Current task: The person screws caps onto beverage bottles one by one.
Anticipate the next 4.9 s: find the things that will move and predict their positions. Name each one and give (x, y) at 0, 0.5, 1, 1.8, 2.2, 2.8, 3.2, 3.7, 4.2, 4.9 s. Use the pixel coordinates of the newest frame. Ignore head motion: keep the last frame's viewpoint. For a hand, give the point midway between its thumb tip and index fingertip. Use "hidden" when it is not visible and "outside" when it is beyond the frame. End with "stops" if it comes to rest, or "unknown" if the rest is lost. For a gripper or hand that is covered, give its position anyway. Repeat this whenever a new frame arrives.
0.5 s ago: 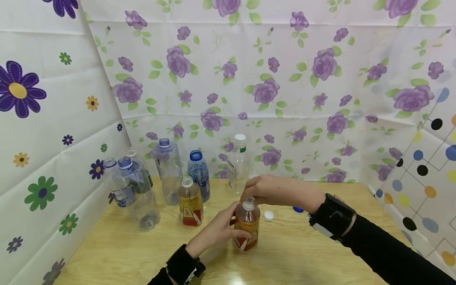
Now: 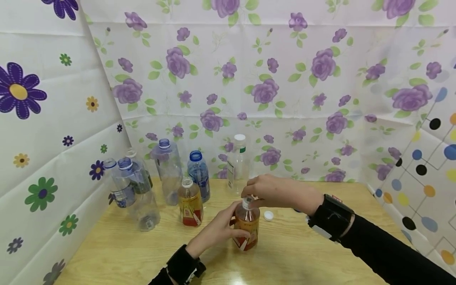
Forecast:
amber tea bottle with red and yellow label: (247, 227) (247, 227) (247, 227) (247, 227) (246, 227) (247, 227) (246, 227) (246, 226) (239, 197) (229, 183)
white tea bottle cap: (248, 201) (248, 203) (247, 203) (248, 204) (247, 203) (248, 202) (248, 202) (248, 201) (241, 175) (229, 162)
left hand: (247, 212) (246, 213) (246, 213) (246, 214) (247, 214) (247, 215) (246, 215) (246, 214) (238, 189) (225, 176)
right hand: (243, 203) (244, 206) (244, 203) (244, 204) (246, 204) (244, 204) (250, 207) (260, 224) (271, 231) (272, 232)

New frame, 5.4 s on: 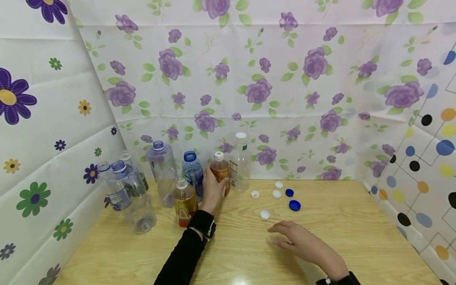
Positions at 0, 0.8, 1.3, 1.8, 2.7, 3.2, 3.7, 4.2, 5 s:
tea bottle with yellow and red label: (185, 205) (185, 205) (185, 205) (185, 206) (237, 233) stops
left hand: (217, 169) (225, 216) (172, 207) (184, 195) (237, 222) (241, 226) stops
right hand: (267, 233) (268, 234) (268, 235) (268, 238) (266, 240) (266, 239) (254, 205) (245, 194) (249, 194)

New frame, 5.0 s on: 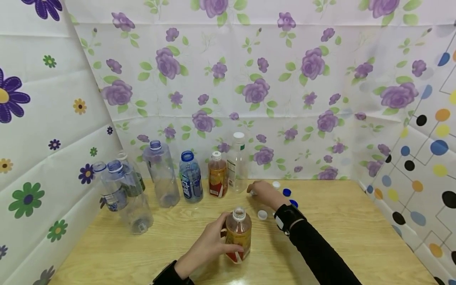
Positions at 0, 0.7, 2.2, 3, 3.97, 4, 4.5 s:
white tea bottle cap: (252, 192) (240, 187) (239, 211) (239, 211) (237, 214) stops
right hand: (246, 194) (235, 187) (235, 211) stops

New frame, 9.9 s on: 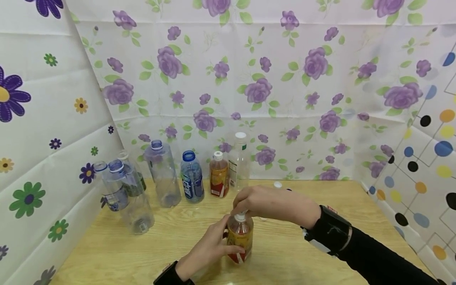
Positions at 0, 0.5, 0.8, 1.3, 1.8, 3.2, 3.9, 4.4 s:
right hand: (236, 216) (236, 216) (239, 215) (235, 216) (239, 215) (238, 213) (238, 215) (252, 216)

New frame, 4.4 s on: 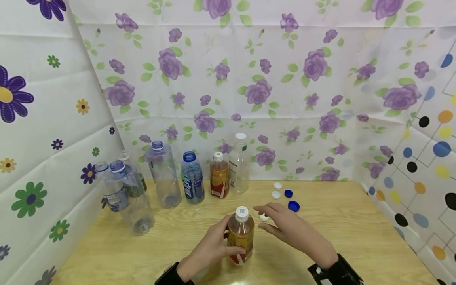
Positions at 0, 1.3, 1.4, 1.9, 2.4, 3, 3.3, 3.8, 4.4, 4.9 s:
tea bottle with yellow and red label: (241, 237) (230, 191) stops
white tea bottle cap: (242, 213) (230, 170) stops
large clear bluish plastic bottle: (133, 199) (133, 199) (133, 199) (133, 199) (133, 199) (142, 194) (142, 194) (178, 203) (243, 229) (243, 228)
left hand: (241, 227) (227, 185) (228, 187) (210, 216) (129, 231) (137, 198) (141, 193) (177, 200) (241, 223) (242, 229)
right hand: (252, 216) (263, 234) (263, 235) (265, 236) (267, 236) (269, 237) (269, 237) (269, 238) (270, 238) (262, 219)

